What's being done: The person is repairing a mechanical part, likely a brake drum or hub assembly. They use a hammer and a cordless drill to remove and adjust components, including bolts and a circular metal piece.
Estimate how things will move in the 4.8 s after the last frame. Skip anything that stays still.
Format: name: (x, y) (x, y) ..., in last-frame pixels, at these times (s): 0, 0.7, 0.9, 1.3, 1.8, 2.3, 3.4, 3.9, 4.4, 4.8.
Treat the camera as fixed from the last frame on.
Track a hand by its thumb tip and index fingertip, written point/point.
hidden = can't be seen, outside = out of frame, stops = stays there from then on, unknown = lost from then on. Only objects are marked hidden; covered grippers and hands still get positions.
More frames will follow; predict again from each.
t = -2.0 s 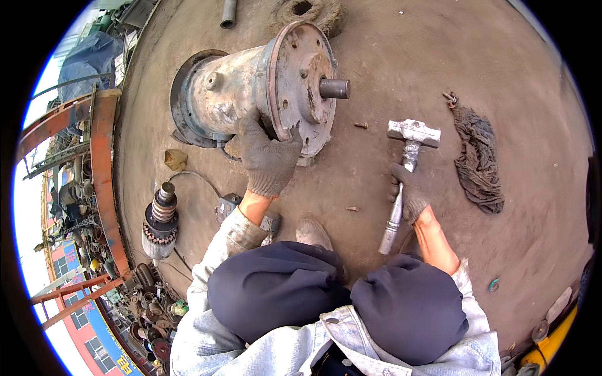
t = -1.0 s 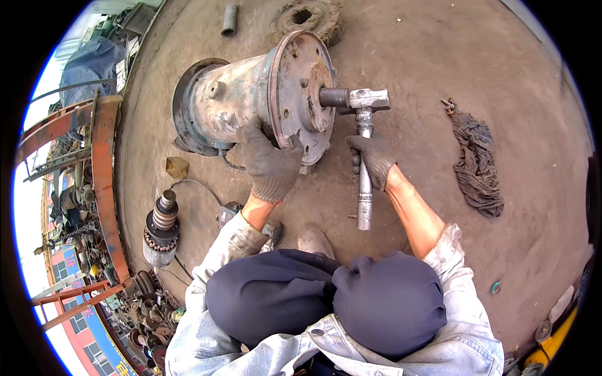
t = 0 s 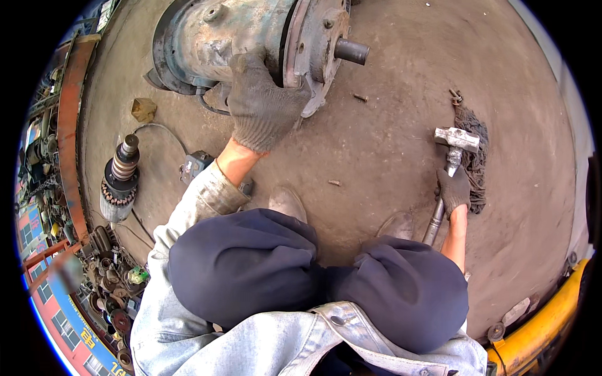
small steel bolt: (360, 97) (340, 88) hidden hidden hidden hidden hidden hidden hidden hidden
left hand: (301, 77)/(265, 50) (320, 112)/(278, 68) (316, 119)/(275, 89) (327, 131)/(301, 108) (327, 122)/(326, 120) (328, 119)/(320, 116) (326, 121)/(318, 118) (319, 122)/(277, 92) (323, 108)/(281, 70) (313, 108)/(263, 66)
right hand: (439, 170)/(446, 168) (346, 91)/(347, 89) (340, 86)/(344, 88) (345, 84)/(347, 84) (344, 87)/(342, 83) (343, 79)/(341, 77) (347, 87)/(341, 82) (345, 83)/(341, 85) (334, 92)/(326, 86) (330, 91)/(330, 92)

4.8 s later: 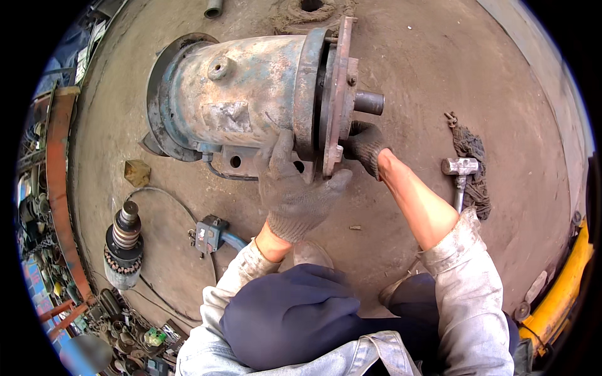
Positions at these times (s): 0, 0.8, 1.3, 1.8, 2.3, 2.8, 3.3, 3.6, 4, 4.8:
left hand: (338, 168)/(288, 131) (295, 113)/(264, 79) (306, 102)/(276, 74) (307, 98)/(275, 75) (307, 100)/(275, 76) (309, 102)/(277, 74) (309, 101)/(280, 73) (310, 102)/(278, 73) (312, 106)/(277, 75) (318, 106)/(281, 75)
right hand: (335, 139)/(334, 139) (320, 141)/(315, 135) (338, 140)/(338, 138) (351, 225)/(347, 218) (338, 137)/(333, 133) (327, 134)/(324, 126) (327, 137)/(323, 129) (328, 136)/(324, 128) stops

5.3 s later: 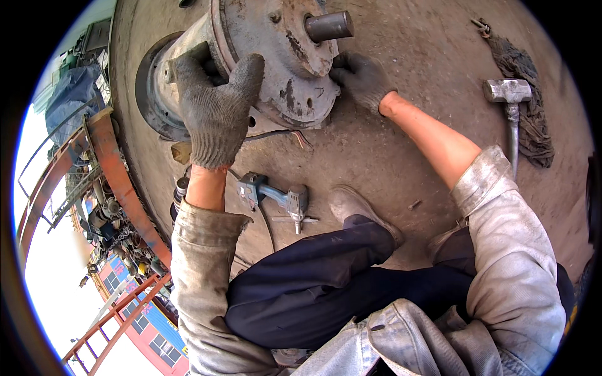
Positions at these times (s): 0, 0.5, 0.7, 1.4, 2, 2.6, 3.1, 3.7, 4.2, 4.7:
left hand: (262, 58)/(217, 49) (293, 111)/(293, 115) (329, 104)/(355, 109) (319, 82)/(334, 82) (323, 81)/(337, 77) unknown
right hand: (333, 69)/(333, 64) (338, 58)/(344, 61) (352, 46)/(352, 43) (346, 38)/(347, 54) (341, 27)/(344, 46) (344, 21)/(345, 40) (340, 39)/(341, 51) (336, 50)/(343, 65) (339, 57)/(352, 69) (366, 48)/(370, 50)

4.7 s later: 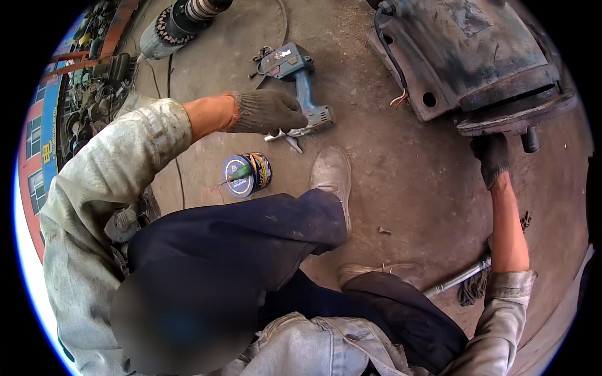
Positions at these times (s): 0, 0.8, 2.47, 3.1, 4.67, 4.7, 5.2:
blue cordless impact wrench: (303, 91) (330, 118) (458, 188) (459, 190) (534, 199) (534, 197) (545, 188)
left hand: (316, 128)/(301, 132) (334, 127)/(329, 129) (522, 88)/(529, 44) (525, 96)/(529, 46) (539, 132)/(539, 60) (539, 133)/(539, 61) (540, 142)/(543, 62)
right hand: (479, 134)/(478, 137) (406, 191)/(416, 151) (465, 172)/(465, 172) (460, 175)/(460, 181) (540, 191)/(539, 170) (538, 191)/(539, 171) (539, 179)/(546, 168)

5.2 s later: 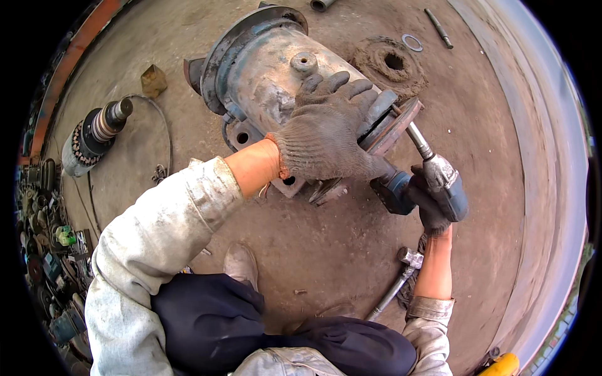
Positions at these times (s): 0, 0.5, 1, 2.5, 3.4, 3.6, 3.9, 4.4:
blue cordless impact wrench: (423, 191) (423, 192) (419, 194) (351, 237) (353, 237) (350, 236) (387, 242) (411, 212)
left hand: (381, 174)/(373, 89) (379, 173)/(374, 90) (376, 162)/(372, 88) (364, 143)/(353, 70) (370, 141)/(359, 72) (367, 155)/(364, 82) (365, 157)/(358, 82) (363, 159)/(364, 89)
right hand: (413, 188)/(417, 174) (418, 194)/(419, 179) (415, 192)/(414, 172) (352, 219)/(346, 215) (353, 219)/(350, 216) (351, 222)/(347, 215) (390, 229)/(384, 216) (412, 198)/(407, 179)

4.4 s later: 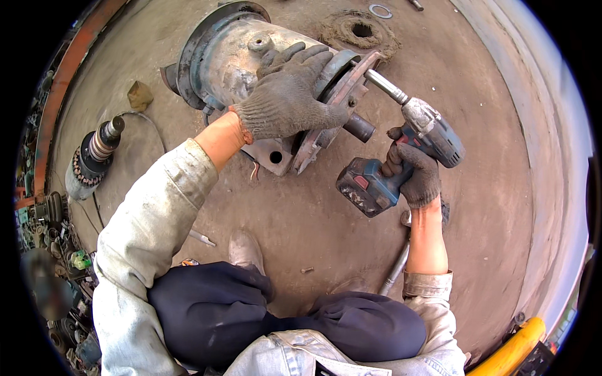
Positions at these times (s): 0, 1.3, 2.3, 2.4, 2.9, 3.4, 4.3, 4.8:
blue cordless impact wrench: (404, 164) (418, 163) (354, 206) (355, 208) (353, 204) (350, 202) (403, 194) (410, 156)
left hand: (339, 115)/(328, 51) (357, 129)/(343, 57) (326, 104)/(320, 39) (328, 102)/(320, 38) (346, 114)/(340, 48) (333, 103)/(325, 44) (351, 121)/(330, 51) (342, 114)/(330, 50)
right hand: (402, 148)/(393, 133) (417, 161)/(414, 142) (351, 187)/(344, 184) (353, 185)/(346, 183) (349, 185)/(350, 187) (347, 186)/(343, 183) (410, 181)/(403, 169) (404, 145)/(399, 129)

